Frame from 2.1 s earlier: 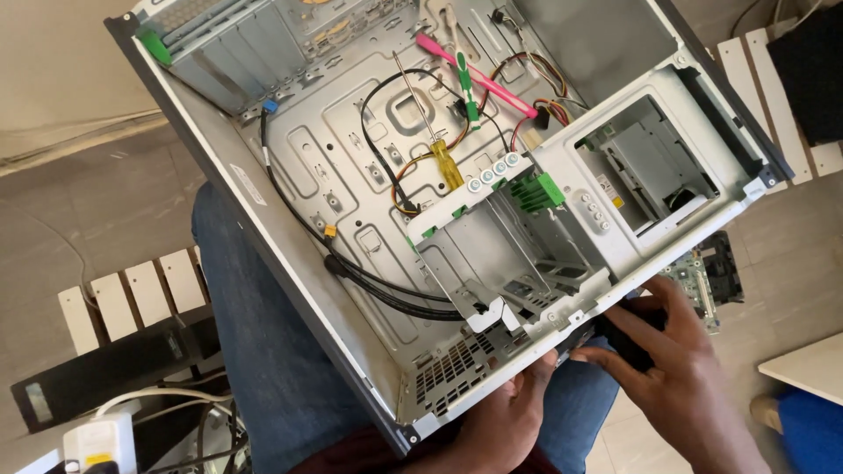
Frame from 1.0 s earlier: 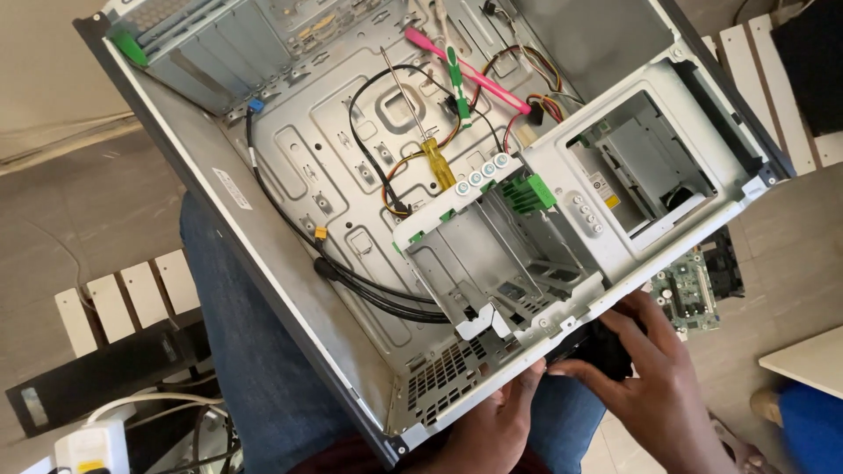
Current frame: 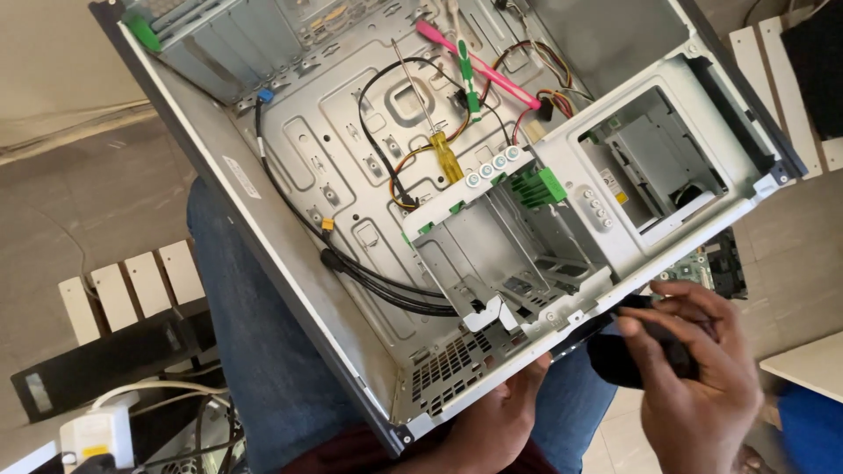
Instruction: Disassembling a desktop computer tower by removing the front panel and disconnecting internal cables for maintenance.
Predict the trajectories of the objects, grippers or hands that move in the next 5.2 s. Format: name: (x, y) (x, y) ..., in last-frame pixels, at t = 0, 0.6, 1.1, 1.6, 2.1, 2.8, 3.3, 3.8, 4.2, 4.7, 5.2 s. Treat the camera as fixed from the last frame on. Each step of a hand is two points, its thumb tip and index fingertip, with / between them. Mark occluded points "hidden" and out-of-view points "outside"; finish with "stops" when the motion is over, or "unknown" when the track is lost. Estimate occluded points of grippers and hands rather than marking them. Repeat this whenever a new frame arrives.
open computer tower case: (441, 194) (442, 196) (437, 193) (442, 195) (450, 196) (457, 192) (456, 181) (455, 174) (488, 189) (509, 190) (512, 180)
black cloth: (632, 355) (624, 359) (597, 357) (557, 372) (585, 353) (584, 415) (595, 403) (604, 393) (612, 385) (550, 412) (560, 389)
front panel port module: (577, 340) (578, 343) (577, 336) (581, 338) (585, 339) (601, 338) (602, 335) (580, 351) (567, 361) (573, 376) (576, 361)
left hand: (543, 355)/(554, 349) (546, 353)/(560, 347) (545, 354)/(557, 357) (533, 365)/(576, 345) (543, 357)/(540, 305) (584, 408)/(586, 331) (565, 413)/(580, 327) (564, 334)/(604, 321) (609, 370)/(619, 357) (601, 353)/(654, 352) (603, 353)/(646, 352)
right hand: (620, 322)/(631, 308) (570, 348)/(610, 331) (647, 369)/(650, 321) (571, 371)/(612, 324) (591, 344)/(595, 320) (600, 363)/(574, 335) unknown

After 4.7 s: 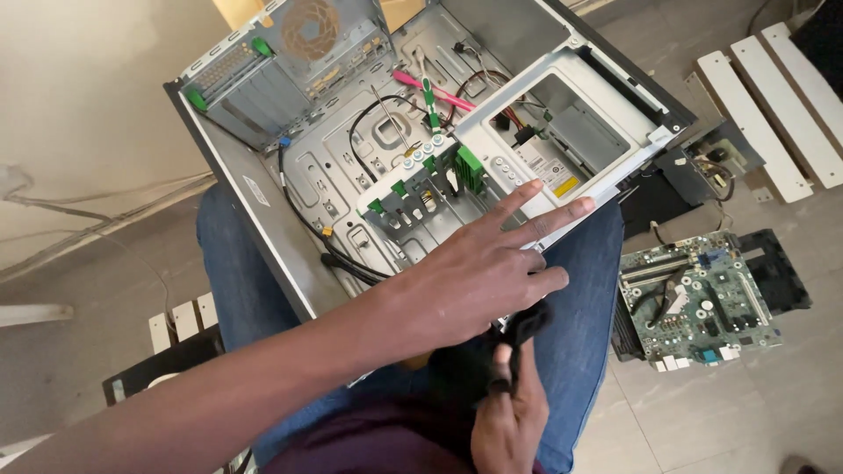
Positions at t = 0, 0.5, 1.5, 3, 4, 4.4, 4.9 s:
open computer tower case: (421, 165) (423, 157) (398, 164) stops
black cloth: (487, 358) (507, 346) (523, 356) (535, 378) (505, 330) (498, 328) (507, 322)
black cable bundle with blue connector: (332, 259) (332, 259) (332, 259) (349, 262) (282, 230) (284, 240) (292, 231)
front panel port module: (507, 325) (520, 320) (527, 304) (525, 316) (515, 300) (509, 295) (510, 285)
left hand: (510, 289)/(552, 283) (512, 289)/(544, 282) (474, 302)/(515, 262) (339, 270)/(371, 250) (357, 287)/(335, 295) (348, 319)/(355, 316) (372, 314)/(358, 311)
right hand: (512, 346)/(523, 306) (524, 350)/(525, 323) (555, 301)/(551, 290) (528, 320)/(544, 301) (497, 285)/(511, 278) (493, 283)/(516, 272) (499, 281)/(505, 277)

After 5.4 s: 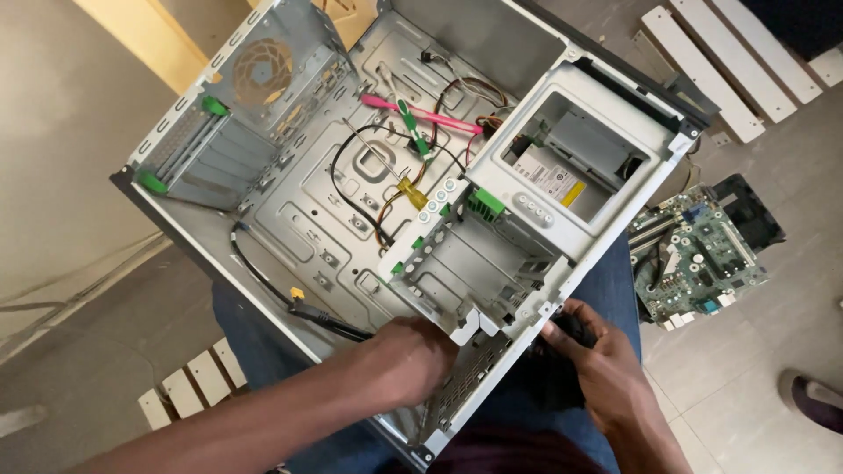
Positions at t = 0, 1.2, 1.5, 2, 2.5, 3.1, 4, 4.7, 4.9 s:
open computer tower case: (406, 211) (429, 223) (404, 226) (392, 223) (391, 224) (395, 222) (388, 220) (407, 221) (407, 216)
black cloth: (556, 366) (570, 379) (549, 377) (557, 370) (554, 367) (557, 360) (555, 365) stops
black cable bundle with blue connector: (306, 312) (386, 349) (341, 336) (329, 329) (322, 322) stops
left hand: (403, 391)/(409, 388) (465, 394)/(470, 382) (458, 371)/(458, 365) (438, 393)/(438, 379) (417, 395)/(443, 373) (432, 403)/(451, 363) (430, 373)/(460, 353) (424, 373)/(473, 336) (453, 355)/(452, 347)
right hand: (542, 322)/(546, 314) (561, 334)/(560, 333) (526, 326)/(525, 309) (534, 320)/(525, 312) (532, 317)/(520, 320) (535, 318)/(532, 322) (533, 327)/(528, 305) (533, 327)/(536, 318) (528, 329)/(533, 326)

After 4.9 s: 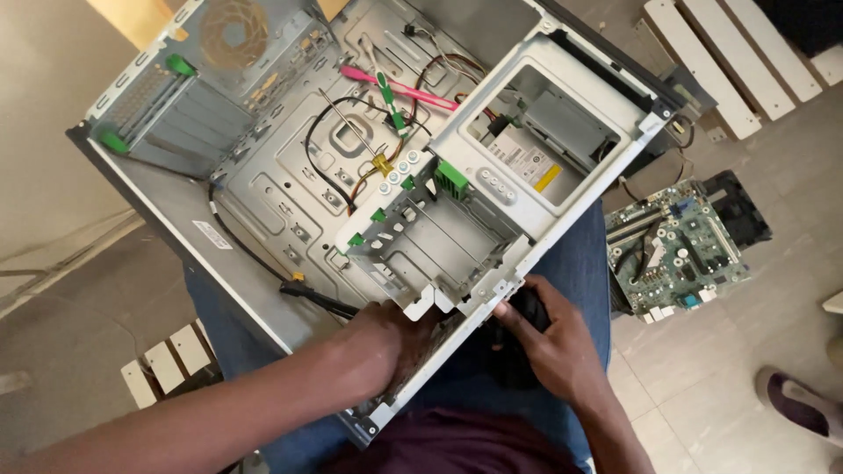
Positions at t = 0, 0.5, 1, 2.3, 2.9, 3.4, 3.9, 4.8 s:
open computer tower case: (382, 184) (387, 187) (408, 177) (429, 172) (403, 179) (429, 164) (412, 180) (397, 178)
black cloth: (514, 340) (524, 345) (542, 348) (534, 351) hidden hidden hidden (516, 325)
left hand: (425, 329)/(427, 321) (415, 343)/(416, 334) (393, 341)/(384, 361) (539, 282)/(525, 268) (443, 353)/(432, 382) (479, 356)/(465, 343) (461, 353)/(454, 358) (467, 375)/(421, 385)
right hand: (495, 303)/(503, 302) (515, 299)/(506, 300) (522, 305)/(515, 301) (512, 313)/(502, 328) (527, 312)/(528, 299) unknown

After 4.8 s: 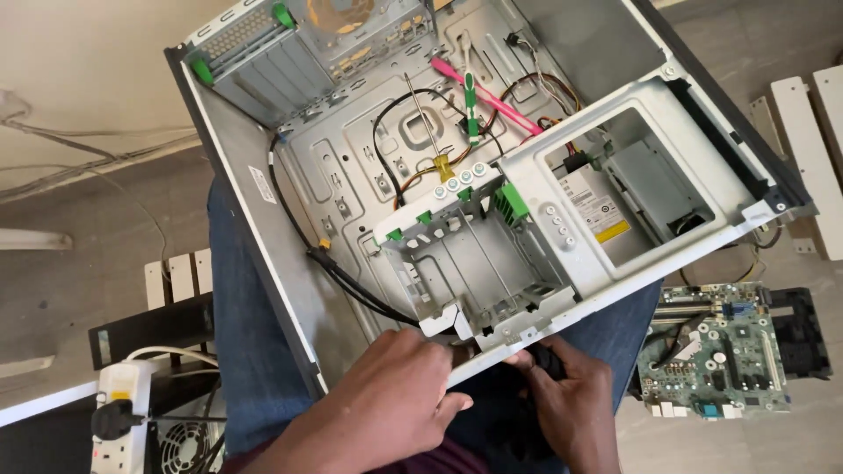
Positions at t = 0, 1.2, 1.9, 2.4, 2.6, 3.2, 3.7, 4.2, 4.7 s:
open computer tower case: (461, 184) (420, 175) stops
black cloth: (533, 375) hidden (545, 408) (359, 321) (375, 303) (324, 294) (273, 265) (366, 274) (354, 310)
black cable bundle with blue connector: (324, 259) (343, 281) (383, 300) (354, 282) (363, 287) (367, 301) (352, 286) (357, 295) (347, 313)
left hand: (467, 410)/(418, 403) (251, 250)/(250, 281) (304, 286)/(310, 283) (282, 290)/(283, 268) (288, 293)/(296, 271) (301, 299)/(306, 276) (283, 293)/(286, 292) (287, 301)/(300, 263) (254, 348)/(296, 270)

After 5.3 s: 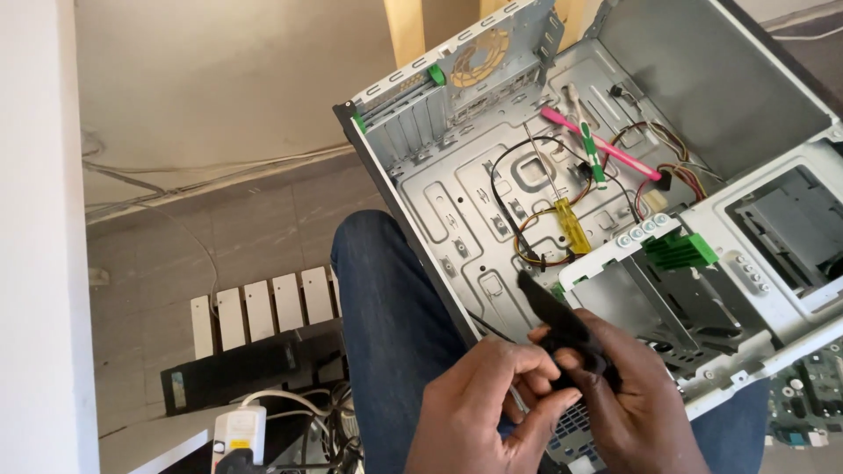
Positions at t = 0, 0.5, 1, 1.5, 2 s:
black cloth: (566, 336) (574, 334) (681, 331) (611, 371) (603, 379)
black cable bundle with blue connector: (533, 371) (531, 354) (574, 344) (555, 330) (567, 328)
left hand: (570, 392)/(554, 376) (554, 369)/(547, 331) (589, 361)/(582, 326) (560, 350)/(551, 311) (552, 343)/(561, 315)
right hand: (569, 351)/(540, 333) (567, 342)/(558, 327) (803, 327)/(711, 313) (592, 375)/(623, 360) (601, 381)/(587, 364)

